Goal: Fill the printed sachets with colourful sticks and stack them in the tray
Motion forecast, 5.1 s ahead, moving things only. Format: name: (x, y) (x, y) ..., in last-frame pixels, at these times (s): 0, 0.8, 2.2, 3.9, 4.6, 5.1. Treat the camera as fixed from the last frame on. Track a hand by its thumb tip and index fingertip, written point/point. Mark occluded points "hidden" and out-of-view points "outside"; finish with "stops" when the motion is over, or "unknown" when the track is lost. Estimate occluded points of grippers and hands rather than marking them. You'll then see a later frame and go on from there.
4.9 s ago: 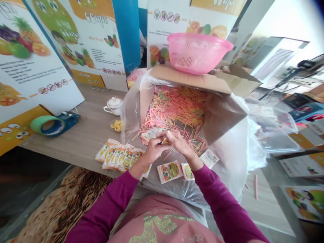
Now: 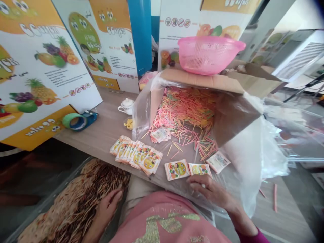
printed fruit sachet: hidden (162, 132) (162, 133) (160, 132) (164, 135) (168, 137)
bunch of colourful sticks: hidden hidden (181, 123) hidden (177, 129) (171, 132)
left hand: (123, 184)/(121, 183) (161, 137)/(161, 137) (158, 134)/(159, 137) (160, 135)/(158, 138) (168, 138)/(165, 139) (175, 142)/(173, 140)
right hand: (189, 183)/(186, 187) (182, 121)/(183, 125) (175, 119)/(182, 126) unknown

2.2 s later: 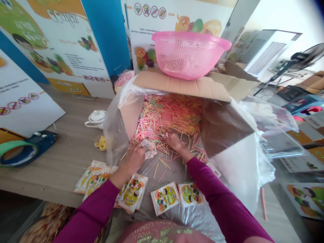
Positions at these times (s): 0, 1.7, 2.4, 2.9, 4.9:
printed fruit sachet: (148, 148) (144, 151) (147, 159) (152, 163) (133, 196)
bunch of colourful sticks: (168, 136) hidden (162, 158) (155, 159) hidden
left hand: (142, 151)/(145, 154) (144, 156)/(142, 160) (152, 164)/(150, 165) (162, 167)/(160, 164) (134, 183)/(139, 176)

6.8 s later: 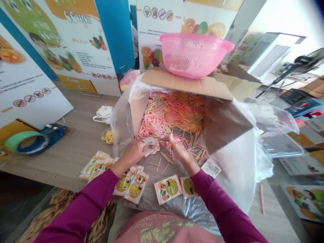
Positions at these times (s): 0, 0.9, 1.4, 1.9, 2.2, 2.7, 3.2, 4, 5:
printed fruit sachet: (150, 145) (150, 146) (152, 149) (152, 156) (145, 179) (141, 185) stops
printed fruit sachet: hidden hidden hidden hidden (146, 145) (146, 145) (151, 142) stops
bunch of colourful sticks: (168, 141) (171, 138) (171, 141) (156, 152) hidden hidden hidden hidden hidden
bunch of colourful sticks: hidden hidden hidden hidden hidden hidden (179, 123) (183, 131) (172, 133)
left hand: (146, 147)/(147, 150) (151, 147)/(145, 150) (158, 153)/(154, 155) (161, 161)/(160, 158) (146, 184)/(149, 182) (146, 152)/(149, 152) (146, 149)/(148, 150) (147, 146)/(148, 149) (157, 145)/(152, 147)
right hand: (171, 135)/(160, 139) (176, 128)/(159, 134) (179, 126)/(156, 135) (153, 154)/(142, 143) (165, 128)/(163, 129) (169, 118)/(166, 114) (174, 117)/(171, 124) (177, 126)/(170, 130) (172, 126)/(156, 125)

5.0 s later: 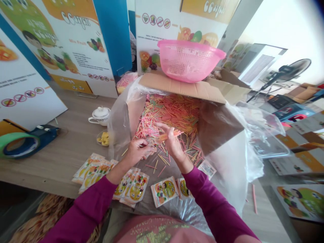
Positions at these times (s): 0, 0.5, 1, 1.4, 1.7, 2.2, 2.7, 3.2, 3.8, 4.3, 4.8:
printed fruit sachet: (150, 144) (155, 146) (143, 189) stops
printed fruit sachet: hidden hidden (146, 143) (146, 143) (146, 143) (150, 145) (151, 145) (155, 144) (149, 150) (148, 148) (148, 152)
bunch of colourful sticks: (169, 135) (159, 143) hidden hidden hidden hidden hidden hidden hidden hidden hidden
bunch of colourful sticks: hidden hidden hidden hidden (177, 124) (171, 118) (180, 127) (170, 140) (164, 148) (161, 150) (154, 148)
left hand: (153, 147)/(149, 149) (161, 152)/(158, 149) (134, 181)/(144, 170) (145, 153)/(148, 153) (143, 154)/(147, 154) (143, 150)/(145, 152) (145, 151)/(147, 153) (156, 151)/(150, 155) (155, 156)/(151, 159) (154, 158)/(151, 159) (158, 157)/(156, 156)
right hand: (168, 128)/(153, 127) (158, 137)/(147, 131) (167, 121)/(166, 124) (167, 118)/(164, 117) (173, 122)/(176, 127) (168, 116)/(165, 113) (182, 120)/(175, 128) (177, 129)/(157, 137) (169, 134)/(151, 145) (166, 138)/(149, 148) (155, 147)/(148, 135)

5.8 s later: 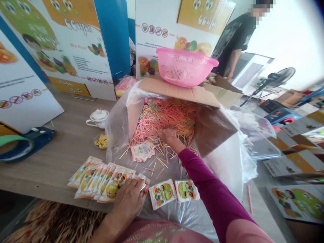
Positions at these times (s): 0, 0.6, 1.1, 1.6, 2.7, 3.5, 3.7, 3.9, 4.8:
printed fruit sachet: (142, 184) (137, 200) (137, 200) (137, 200) (137, 200) (137, 200) (137, 200) hidden hidden
printed fruit sachet: (141, 151) (141, 151) (148, 149) (148, 149) (148, 149) (150, 157) (153, 164) (147, 193) (137, 202)
bunch of colourful sticks: hidden hidden (174, 133) (178, 134) (177, 143) (153, 153) hidden hidden hidden
left hand: (139, 193)/(146, 184) (146, 154)/(148, 154) (144, 155)/(145, 157) (144, 155)/(145, 159) (148, 149)/(143, 153) (153, 156)/(153, 155) (156, 170)/(155, 166) (147, 195)/(150, 192) (148, 155)/(150, 156)
right hand: (160, 136)/(159, 132) (164, 127)/(165, 124) (169, 135)/(166, 134) (174, 129)/(168, 132) (183, 129)/(160, 135) (155, 148)/(144, 140) (150, 154)/(139, 151) (151, 163)/(148, 162) (169, 134)/(171, 135)

